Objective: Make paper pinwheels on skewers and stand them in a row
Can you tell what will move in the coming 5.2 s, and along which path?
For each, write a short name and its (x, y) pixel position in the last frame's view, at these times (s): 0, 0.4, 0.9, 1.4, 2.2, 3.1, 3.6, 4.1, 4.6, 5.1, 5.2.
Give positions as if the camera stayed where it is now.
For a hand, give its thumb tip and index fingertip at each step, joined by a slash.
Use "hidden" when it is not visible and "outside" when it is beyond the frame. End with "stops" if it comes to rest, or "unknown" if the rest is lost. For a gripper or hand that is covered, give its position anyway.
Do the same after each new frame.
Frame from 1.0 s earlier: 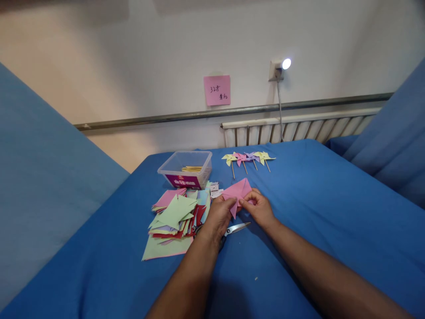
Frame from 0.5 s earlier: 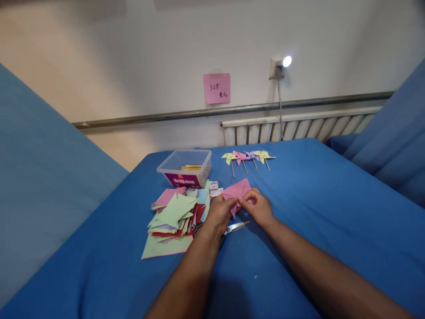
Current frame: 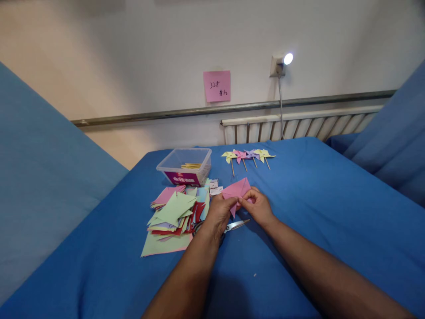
pink paper pinwheel: (237, 193) (235, 193) (241, 202) (241, 199) stops
left hand: (242, 199)/(240, 192) (237, 199)/(237, 191) (238, 205)/(238, 199) (239, 202)/(238, 196) (244, 198)/(243, 195) (244, 200)/(240, 204) (241, 197)/(237, 201) (239, 196)/(234, 200) stops
right hand: (239, 198)/(244, 204) (243, 194)/(246, 187) (239, 202)/(240, 190) (240, 198)/(242, 189) (244, 194)/(247, 189) (242, 196)/(244, 187) (243, 195)/(245, 189) (246, 191)/(244, 190) (242, 196)/(243, 191) stops

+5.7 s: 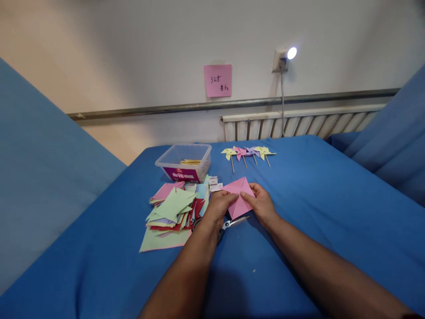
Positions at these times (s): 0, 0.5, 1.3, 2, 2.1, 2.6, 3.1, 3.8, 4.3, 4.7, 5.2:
pink paper pinwheel: (239, 196) (228, 189) (234, 187) (235, 189) (236, 189) (237, 190) (240, 197) (246, 189) (244, 193) (232, 187) (238, 188)
left hand: (240, 196)/(235, 199) (229, 188)/(225, 188) (236, 189)/(230, 195) (240, 192)/(233, 197) (240, 192)/(233, 197) (241, 192)/(234, 197) (240, 199)/(232, 201) (241, 189)/(241, 190) (245, 194)/(242, 195) (232, 187)/(231, 186) (238, 191)/(236, 193)
right hand: (241, 193)/(243, 187) (243, 204)/(233, 195) (242, 195)/(243, 196) (243, 193)/(245, 198) (243, 193)/(245, 198) (242, 193)/(245, 198) (247, 189)/(248, 181) (249, 186)/(251, 182) (245, 189)/(248, 185) (248, 198)/(242, 185) (242, 196)/(241, 198)

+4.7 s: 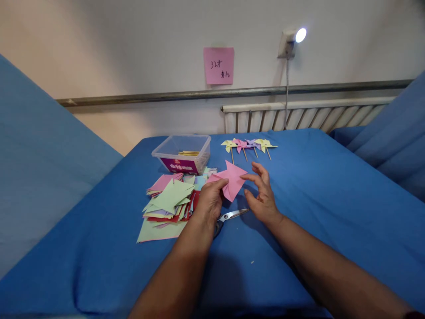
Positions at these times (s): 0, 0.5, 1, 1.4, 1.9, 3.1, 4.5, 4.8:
left hand: (231, 180)/(230, 179) (236, 184)/(234, 186) (240, 186)/(237, 184) (242, 186)/(239, 185) stops
right hand: (246, 191)/(242, 178) (240, 188)/(240, 191) (244, 186)/(246, 191) stops

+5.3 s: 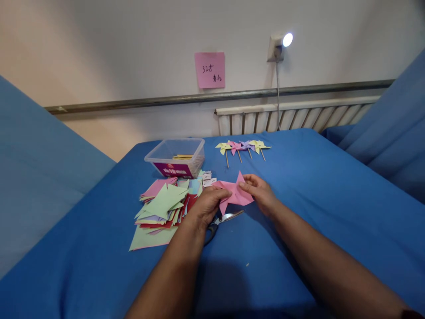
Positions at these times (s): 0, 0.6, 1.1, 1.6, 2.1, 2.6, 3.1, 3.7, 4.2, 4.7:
pink paper pinwheel: (234, 192) (238, 186) (235, 186) (234, 187) (228, 186) (226, 183) (230, 183) stops
left hand: (233, 196)/(235, 194) (232, 185)/(230, 187) (235, 189)/(234, 189) (234, 188)/(232, 192) (229, 186)/(226, 186) (226, 185)/(223, 184) (231, 187)/(229, 186) (233, 187)/(231, 186) (235, 188)/(232, 187) (235, 189)/(231, 191)
right hand: (239, 184)/(240, 180) (238, 184)/(241, 180) (236, 185)/(240, 181) (236, 186)/(239, 182) (241, 182)/(242, 175) (231, 194)/(230, 191) (236, 189)/(237, 193) stops

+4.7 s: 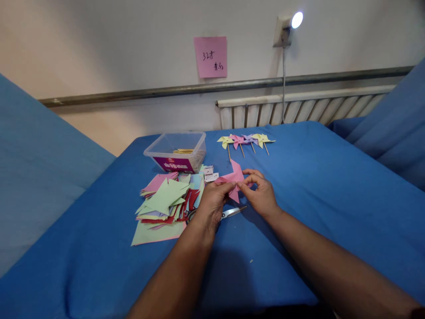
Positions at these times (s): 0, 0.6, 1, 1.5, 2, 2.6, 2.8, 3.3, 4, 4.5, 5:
pink paper pinwheel: (235, 180) (237, 181) (239, 181) (236, 187) (212, 169) (210, 168) (209, 170) (209, 169) (209, 170) (209, 169) (213, 171)
left hand: (238, 185)/(233, 187) (239, 183)/(237, 181) (237, 182)/(234, 183) (237, 190)/(234, 190) (212, 170)/(207, 171) (209, 171)/(204, 173) (210, 172)/(204, 173) (209, 172)/(203, 173) (209, 171)/(203, 173) (209, 171)/(203, 173) (213, 172)/(207, 175)
right hand: (239, 183)/(241, 189) (239, 182)/(243, 174) (241, 180)/(245, 174) (237, 187)/(239, 178) (239, 182)/(238, 181) (216, 192)/(215, 188) (216, 189)/(214, 186) (217, 190)/(216, 190) (216, 189)/(214, 189) (215, 181)/(216, 184) (237, 194)/(236, 197)

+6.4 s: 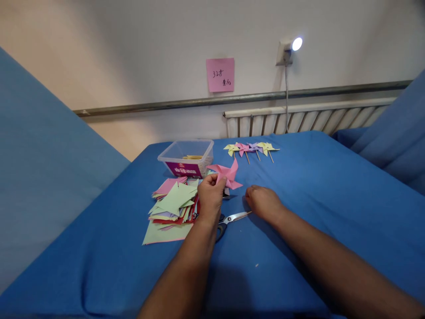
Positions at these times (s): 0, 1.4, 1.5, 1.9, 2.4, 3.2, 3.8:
pink paper pinwheel: (227, 175) (239, 178) (238, 177) (239, 177) (242, 179) (244, 179) (244, 183)
left hand: (226, 177)/(224, 179) (243, 183)/(239, 181) (243, 184)/(239, 181) (243, 183)/(239, 185) stops
right hand: (249, 196)/(249, 198) (248, 184)/(244, 183) (248, 184)/(244, 183) (247, 185)/(243, 185) (246, 186)/(244, 187) (242, 184)/(245, 182) (243, 184)/(244, 184)

